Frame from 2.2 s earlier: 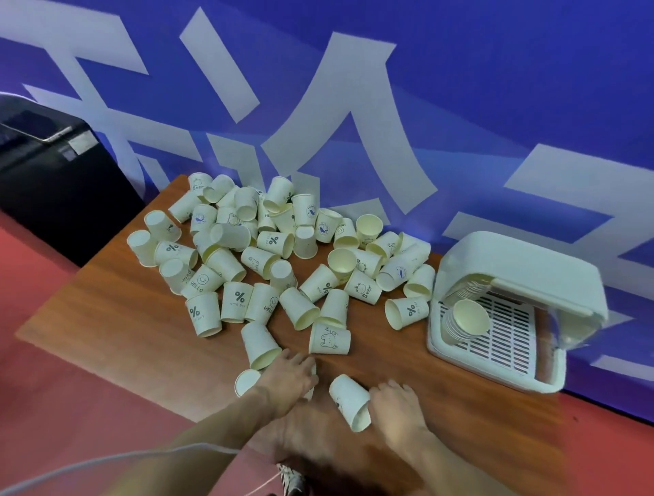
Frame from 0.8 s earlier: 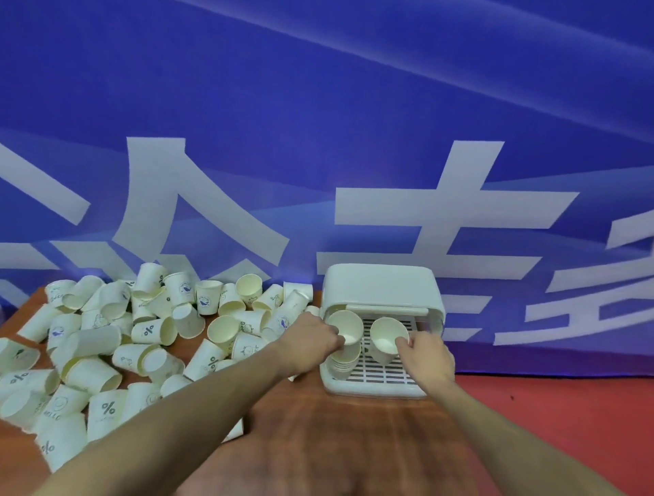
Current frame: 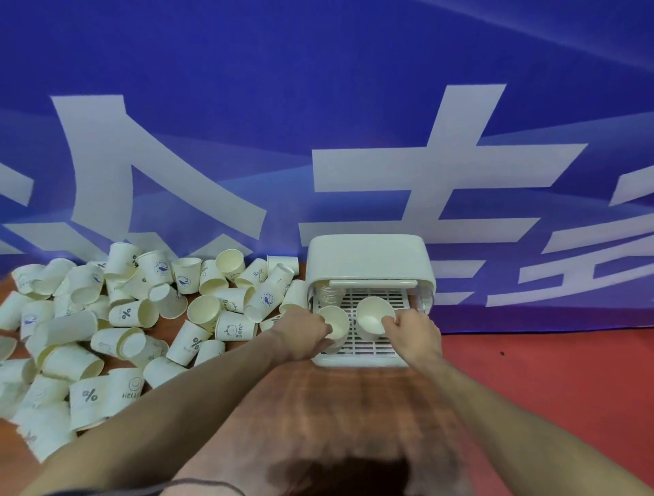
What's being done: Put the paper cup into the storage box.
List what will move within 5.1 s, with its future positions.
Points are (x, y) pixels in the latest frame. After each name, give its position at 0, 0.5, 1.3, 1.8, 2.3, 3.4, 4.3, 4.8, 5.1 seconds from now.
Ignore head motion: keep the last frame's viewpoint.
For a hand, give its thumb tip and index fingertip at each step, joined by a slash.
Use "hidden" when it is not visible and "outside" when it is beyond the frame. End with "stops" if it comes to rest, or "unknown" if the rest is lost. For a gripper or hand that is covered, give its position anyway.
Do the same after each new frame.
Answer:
white paper cup: (372, 317) (335, 311) (333, 325) stops
white paper cup: (203, 311) (203, 311) (203, 311) (203, 311) (203, 311) (203, 311) (203, 311) (189, 306) (180, 313)
left hand: (333, 337)/(322, 329) (293, 339)/(285, 331) (269, 336)/(263, 329) (253, 337)/(248, 331) (176, 400)/(166, 365) (73, 348)/(53, 307) (200, 300)/(201, 293) (185, 288)/(179, 293) (176, 293)/(173, 295)
right hand: (391, 319)/(401, 336) (356, 312)/(365, 330) (347, 318)/(356, 326) (332, 311)/(350, 321) (240, 396)/(232, 352) (142, 319)/(139, 279) (228, 277)/(231, 269) (235, 280)/(232, 275) (242, 294)/(240, 291)

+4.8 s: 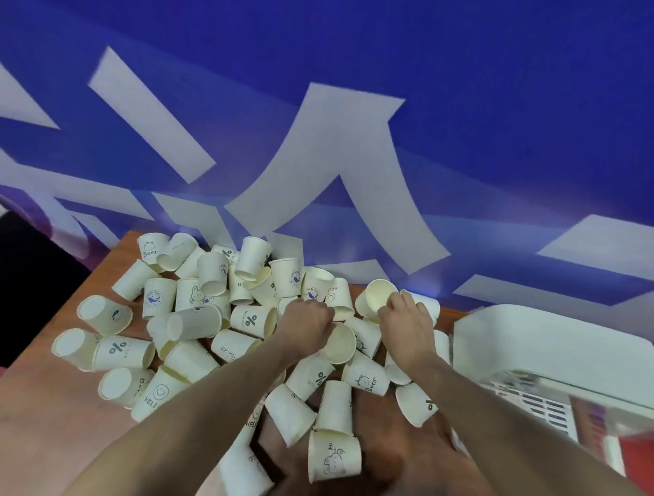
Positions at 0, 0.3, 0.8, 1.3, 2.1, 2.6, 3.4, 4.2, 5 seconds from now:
white paper cup: (338, 345) (349, 366) (459, 431) (558, 437) (536, 434) hidden hidden hidden hidden
white paper cup: (376, 299) (401, 323) (515, 400) (630, 460) (625, 451) (553, 434) (526, 434) (515, 419) (516, 404)
left hand: (334, 320)/(324, 321) (345, 337)/(335, 335) (450, 391)/(434, 388) (543, 396)/(522, 394) (532, 401)/(500, 397) (471, 412)/(446, 401) (478, 463)/(476, 383) (498, 416)/(513, 420) (482, 403)/(478, 401)
right hand: (390, 325)/(385, 316) (417, 358)/(415, 354) (520, 453)/(531, 456) outside (634, 489)/outside (572, 489)/(583, 492) (544, 465)/(541, 431) (533, 414)/(505, 421) (556, 417)/(529, 416)

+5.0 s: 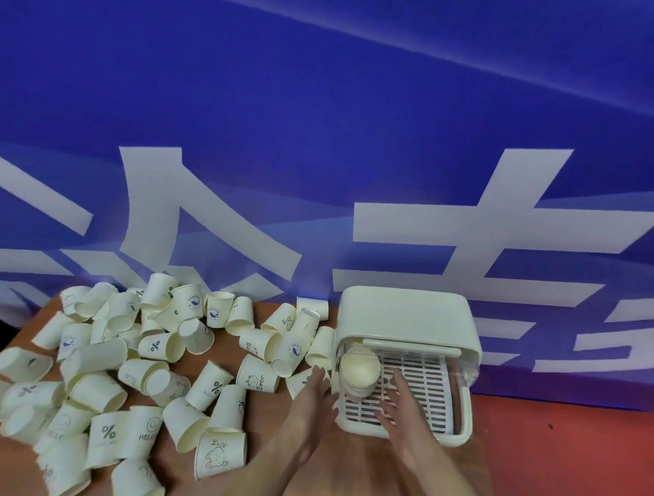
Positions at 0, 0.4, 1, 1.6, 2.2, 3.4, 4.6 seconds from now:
paper cup with blue logo: hidden outside outside outside outside (218, 478) (389, 400)
paper cup with cartoon animal: (221, 454) (221, 454) (221, 454) (221, 454) (234, 453) (285, 475) (454, 412)
left hand: (323, 370)/(334, 373) (259, 395)/(250, 381) outside outside outside (201, 495)/(200, 470) (391, 420)/(389, 419)
right hand: (392, 372)/(388, 381) (341, 396)/(341, 385) outside/(197, 450) (190, 481)/(181, 455) (223, 490)/(214, 468) outside/(271, 480) (468, 482)/(470, 475)

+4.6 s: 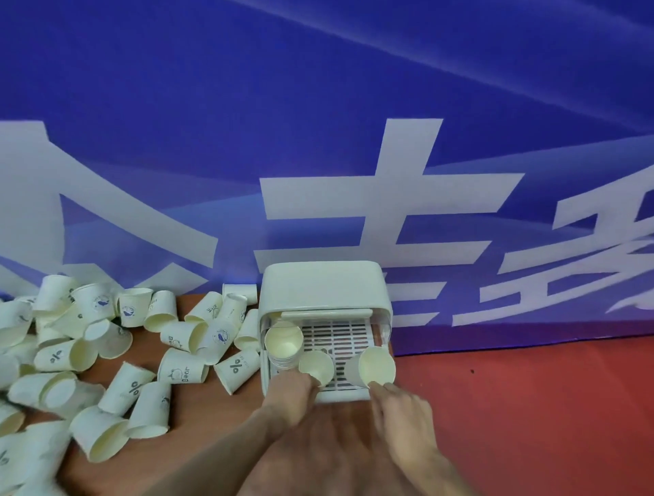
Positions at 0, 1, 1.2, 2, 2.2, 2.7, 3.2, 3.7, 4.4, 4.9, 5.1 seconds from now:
paper cup with cartoon animal: (372, 367) (325, 370) (320, 370) (321, 371) (321, 371) (321, 371) (321, 371) (321, 371) (321, 371) (321, 371) hidden
paper cup with deer print: (183, 367) (183, 367) (183, 367) (183, 367) (183, 367) (183, 367) (181, 366) (161, 384) (290, 358) (321, 352) (320, 356)
paper cup with percent sign: (237, 370) (237, 370) (237, 370) (237, 370) (237, 370) (225, 373) (230, 377) (223, 390) (343, 357) (374, 352) (369, 348)
left hand: (316, 385)/(316, 385) (247, 429)/(253, 401) (235, 436)/(242, 398) (139, 399)/(141, 374) (135, 392)/(135, 374) (151, 371)/(152, 370) (164, 367)/(161, 370) (153, 382)/(155, 375) (288, 379)/(288, 371) (319, 367)/(306, 373) (314, 367)/(304, 372)
right hand: (382, 425)/(382, 417) (338, 400)/(329, 392) (321, 389)/(319, 379) (212, 373)/(225, 368) (205, 371)/(219, 366) (214, 371)/(227, 366) (221, 371)/(233, 369) (231, 380)/(245, 376) (358, 360)/(368, 381) (389, 354)/(401, 371) (384, 350)/(395, 364)

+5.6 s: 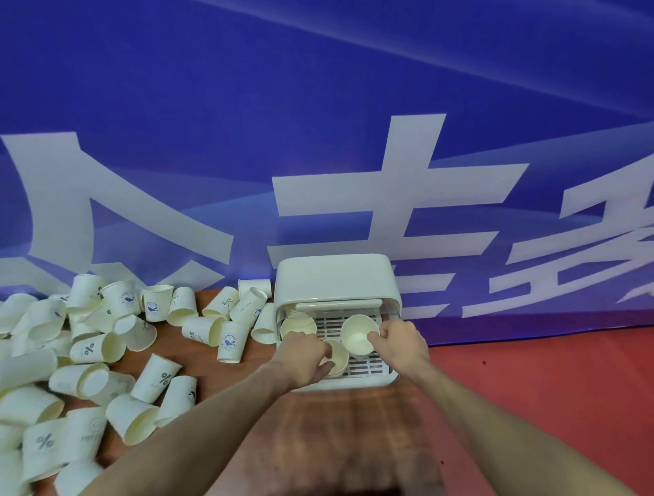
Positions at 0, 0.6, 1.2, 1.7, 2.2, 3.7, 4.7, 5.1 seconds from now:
paper cup with percent sign: (359, 335) (335, 342) (337, 360) (331, 357) (338, 359) stops
paper cup with percent sign: (156, 377) (156, 377) (156, 377) (156, 377) (156, 377) (159, 378) (164, 353) (225, 344)
paper cup with line drawing: (202, 329) (202, 329) (202, 329) (202, 329) (202, 329) (200, 329) (218, 322) (265, 334)
left hand: (334, 358)/(327, 348) (293, 359)/(286, 358) (285, 365)/(278, 367) (280, 370)/(266, 371) (240, 377)/(236, 343) (159, 362)/(163, 353) (157, 358)/(158, 353) (216, 361)/(215, 358)
right hand: (376, 337)/(389, 346) (349, 341)/(361, 350) (348, 350)/(357, 355) (334, 348)/(346, 356) (265, 366)/(264, 346) (200, 332)/(209, 341) (207, 341)/(208, 347) (257, 356)/(261, 372)

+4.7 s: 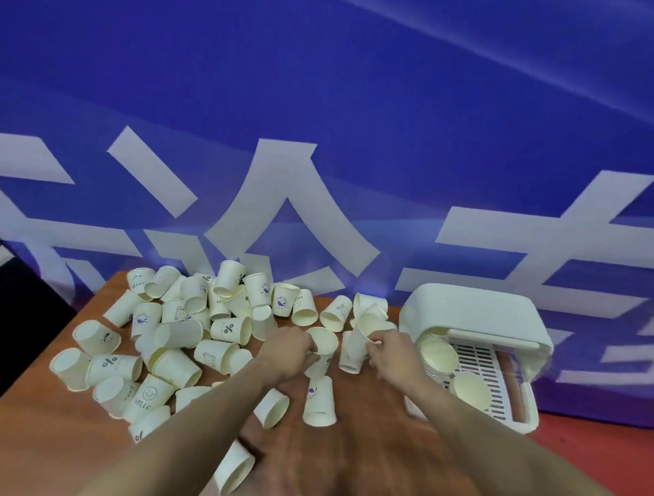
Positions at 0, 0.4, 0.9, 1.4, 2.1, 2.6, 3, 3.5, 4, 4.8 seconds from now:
paper cup with percent sign: (320, 349) (390, 354) (470, 373) (501, 380) (485, 392) (489, 397) hidden hidden hidden hidden
paper cup with line drawing: (372, 330) (437, 355) (532, 389) (559, 391) (557, 387) (537, 381) (506, 385) (486, 388) (481, 391) (471, 397)
left hand: (320, 352)/(314, 348) (386, 368)/(375, 364) (472, 382)/(452, 381) (501, 390)/(477, 389) (488, 402)/(475, 382) (477, 402)/(457, 383) (445, 399)/(429, 380) (434, 391)/(419, 376) (419, 386)/(403, 369) (276, 400)/(256, 394)
right hand: (371, 346)/(366, 352) (433, 373)/(438, 389) (529, 400)/(531, 420) (553, 401)/(564, 422) (548, 395)/(555, 415) (531, 398)/(534, 413) (503, 395)/(503, 406) (488, 402)/(485, 398) (447, 373)/(448, 372) (320, 383)/(329, 379)

